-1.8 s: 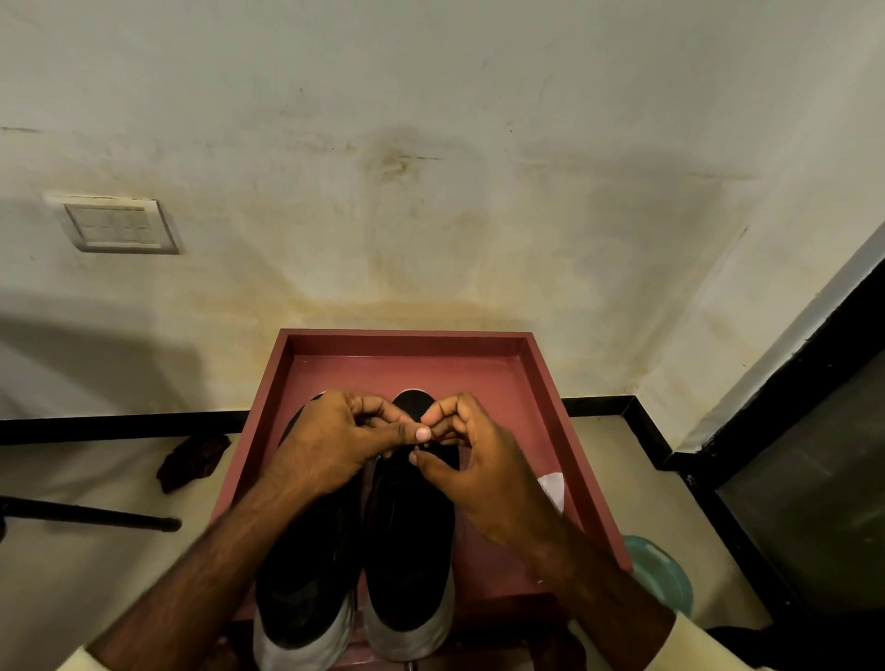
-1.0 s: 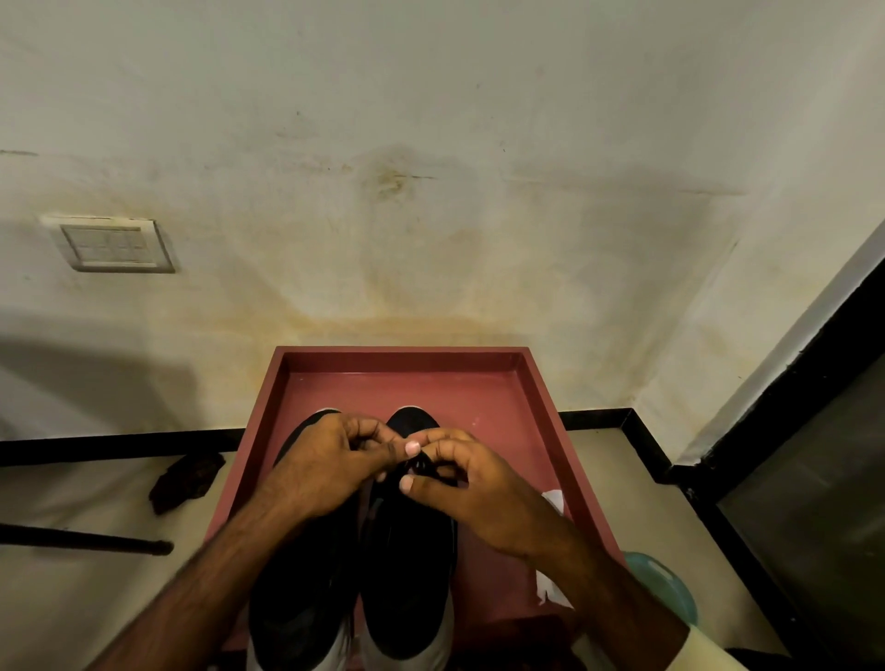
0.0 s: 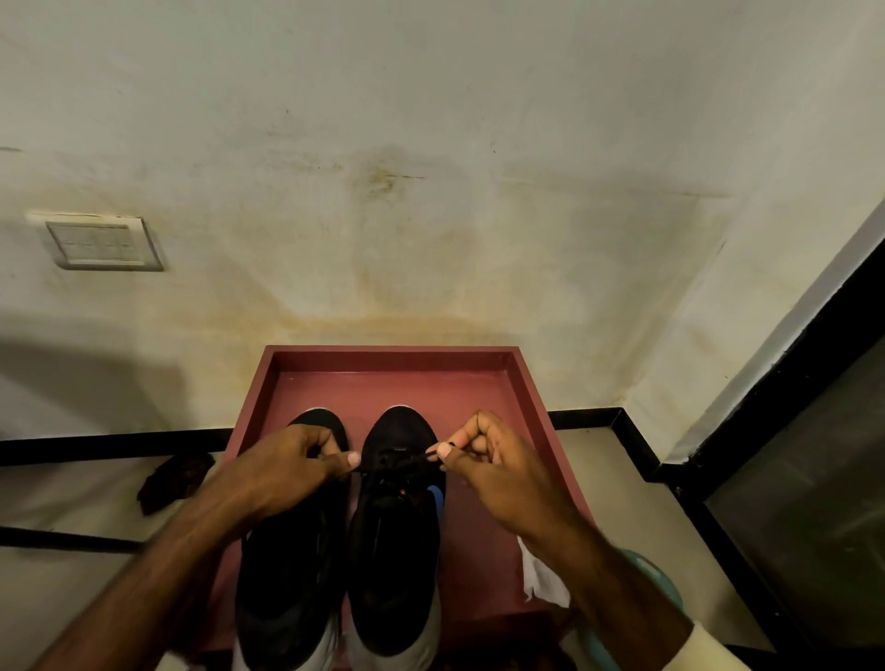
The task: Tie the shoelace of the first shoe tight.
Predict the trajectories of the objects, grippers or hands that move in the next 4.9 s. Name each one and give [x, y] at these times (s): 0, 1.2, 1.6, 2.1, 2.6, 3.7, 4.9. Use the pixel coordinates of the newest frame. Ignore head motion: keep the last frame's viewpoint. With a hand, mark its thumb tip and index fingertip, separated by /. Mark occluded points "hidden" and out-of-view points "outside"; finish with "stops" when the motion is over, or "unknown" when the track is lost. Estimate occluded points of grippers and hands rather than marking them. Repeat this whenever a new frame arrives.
black sneaker with white sole and black laces: [396, 540] [387, 543] [393, 542] [437, 501] [439, 502] stops
left hand: [357, 451]/[329, 474] [310, 408]/[297, 433] [312, 415]/[298, 437] [314, 446]/[295, 459] [318, 446]/[302, 455] [427, 447]/[435, 444] [447, 421]/[449, 427]
right hand: [443, 448]/[452, 453] [401, 476]/[408, 449] [398, 505]/[399, 460] [442, 472]/[445, 442] [552, 372]/[533, 367] [477, 405]/[469, 413] [454, 436]/[453, 435]

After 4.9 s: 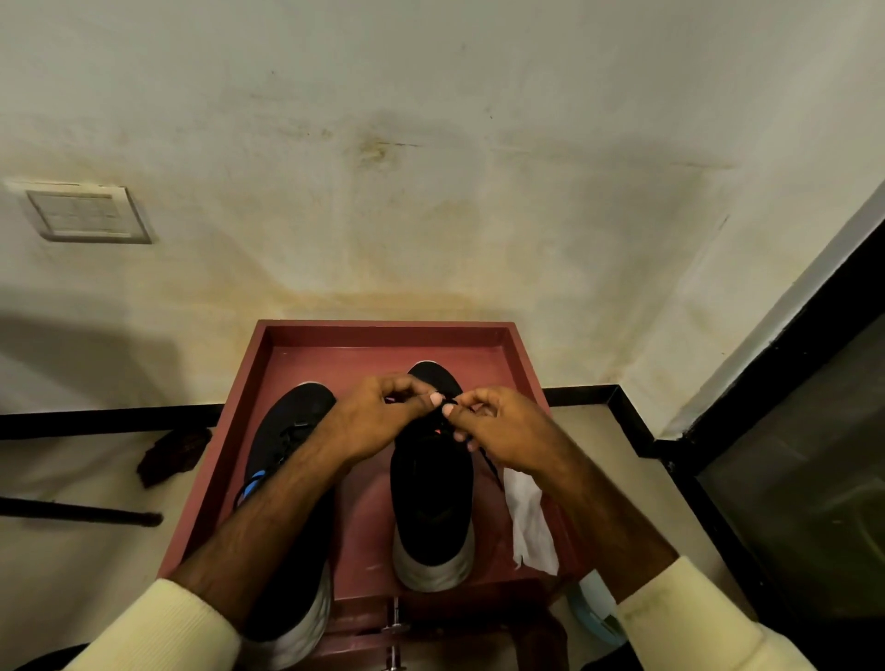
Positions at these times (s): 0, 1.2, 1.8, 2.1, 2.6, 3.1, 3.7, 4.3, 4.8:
left hand: [438, 394]/[440, 400] [384, 419]/[375, 436] [406, 385]/[397, 370] [409, 386]/[412, 372] [389, 413]/[401, 405] [417, 402]/[416, 410] [412, 405]/[415, 406] [420, 390]/[423, 392] [399, 397]/[397, 394]
right hand: [445, 409]/[444, 408] [481, 420]/[487, 404] [466, 384]/[465, 371] [462, 384]/[457, 366] [454, 383]/[455, 366] [457, 386]/[454, 367] [438, 420]/[438, 388] [423, 415]/[420, 400] [431, 399]/[422, 397]

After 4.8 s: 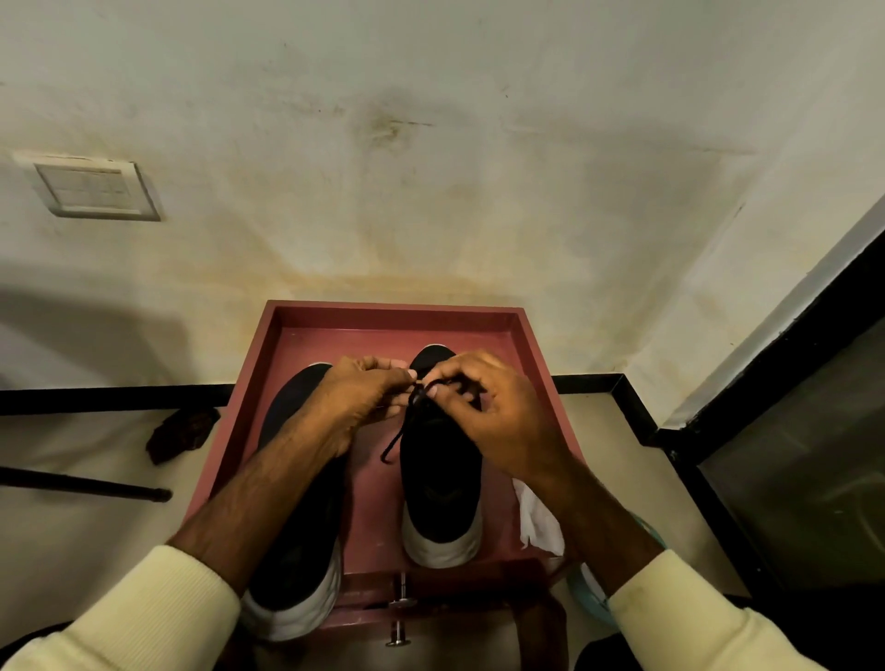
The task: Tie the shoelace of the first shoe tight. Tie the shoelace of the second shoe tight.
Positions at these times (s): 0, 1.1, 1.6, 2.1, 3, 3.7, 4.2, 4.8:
left hand: [410, 379]/[408, 376] [412, 367]/[410, 357] [421, 375]/[426, 360] [427, 380]/[424, 371] [438, 383]/[428, 389] [433, 375]/[419, 405] [392, 398]/[363, 419] [339, 340]/[336, 362]
right hand: [443, 380]/[434, 378] [498, 362]/[501, 362] [468, 373]/[463, 361] [439, 385]/[439, 374] [441, 389]/[438, 391] [440, 385]/[441, 377] [497, 398]/[506, 408] [496, 355]/[493, 363]

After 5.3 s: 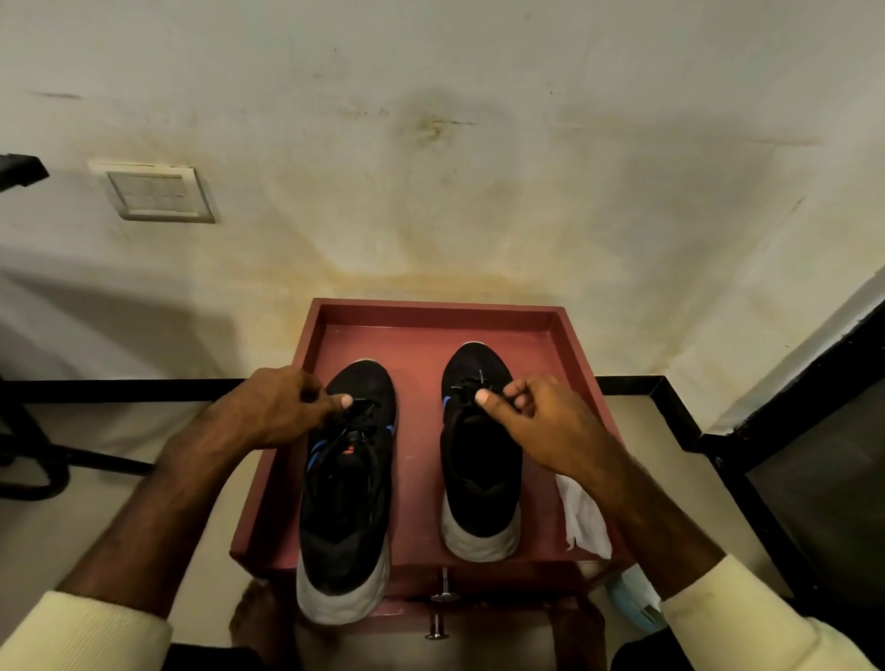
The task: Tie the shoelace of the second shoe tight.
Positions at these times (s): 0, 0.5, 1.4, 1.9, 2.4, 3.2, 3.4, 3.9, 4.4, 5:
left hand: [352, 396]/[324, 420] [321, 446]/[315, 449] [277, 342]/[309, 319] [384, 440]/[374, 430] [329, 330]/[336, 365] [348, 346]/[382, 320] [382, 352]/[405, 326] [382, 367]/[396, 371] [387, 375]/[381, 392] [394, 391]/[384, 396]
right hand: [482, 393]/[505, 400] [382, 490]/[358, 478] [398, 378]/[388, 361] [396, 370]/[379, 362] [396, 386]/[395, 336] [420, 355]/[412, 335] [381, 401]/[372, 388] [387, 385]/[383, 370] [395, 371]/[404, 374] [402, 378]/[388, 372]

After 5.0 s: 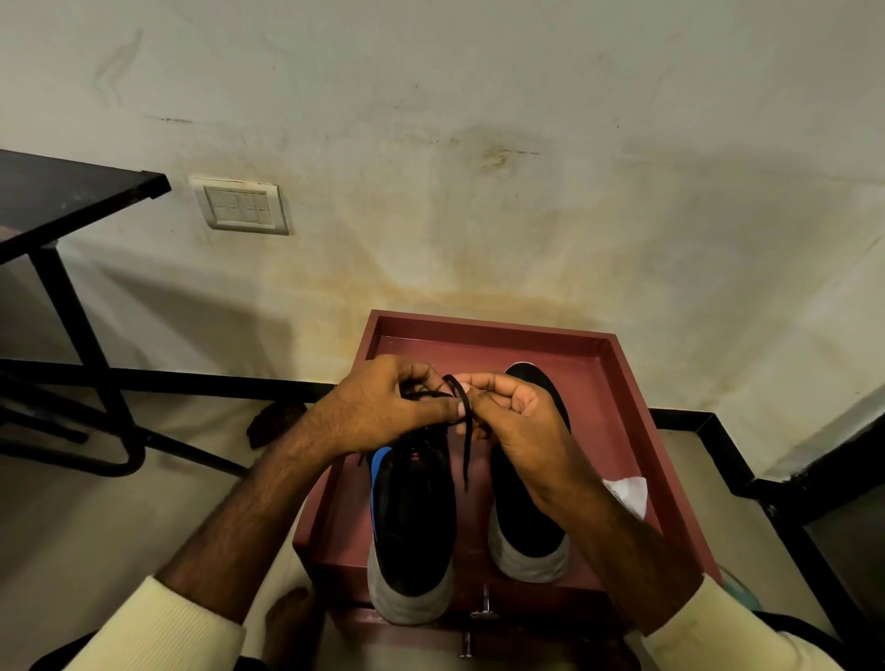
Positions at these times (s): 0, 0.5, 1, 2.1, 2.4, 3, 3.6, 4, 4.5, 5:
left hand: [463, 403]/[451, 407] [443, 375]/[430, 392] [446, 374]/[429, 391] [269, 452]/[254, 455] [375, 427]/[374, 428] [408, 466]/[394, 451] [389, 461]/[391, 456] [379, 447]/[376, 450] [359, 422]/[366, 423] [393, 394]/[400, 388]
right hand: [467, 392]/[453, 385] [445, 410]/[433, 406] [443, 413]/[447, 411] [520, 401]/[526, 446] [570, 373]/[557, 348] [428, 455]/[439, 442] [467, 445]/[455, 440] [466, 440]/[462, 446] [463, 415]/[465, 388] [458, 405]/[453, 393]

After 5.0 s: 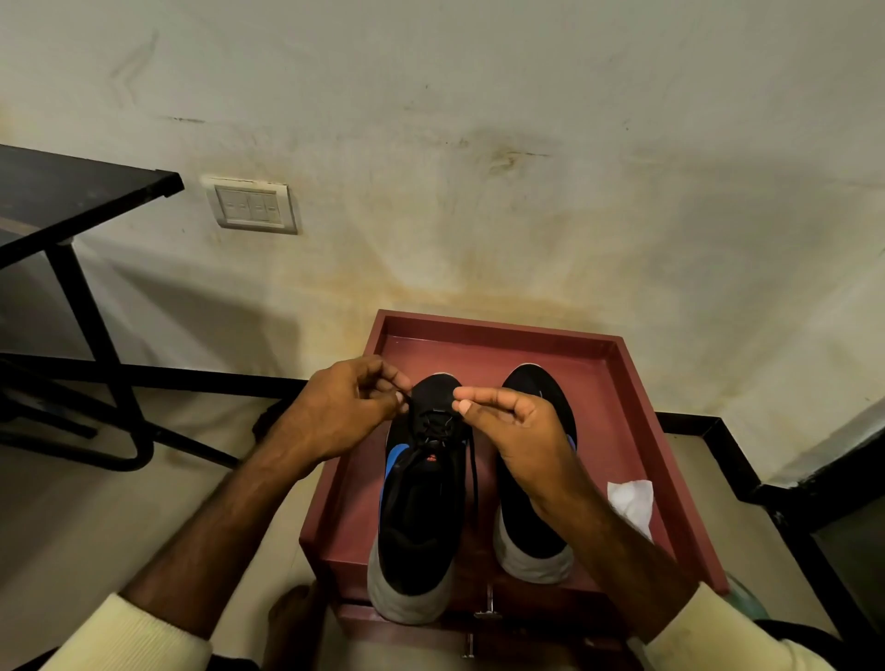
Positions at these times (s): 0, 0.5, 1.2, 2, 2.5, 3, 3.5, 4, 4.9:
left hand: [400, 393]/[407, 387] [442, 398]/[432, 379] [439, 403]/[436, 398] [454, 412]/[434, 415] [449, 411]/[437, 416] [445, 404]/[427, 430] [429, 407]/[410, 435] [387, 432]/[360, 450] [432, 442]/[425, 412]
right hand: [465, 405]/[460, 393] [464, 402]/[465, 381] [453, 409]/[448, 394] [439, 431]/[444, 401] [447, 417]/[437, 422] [437, 435]/[437, 437] [456, 415]/[466, 424] [498, 437]/[507, 447] [549, 475]/[550, 405]

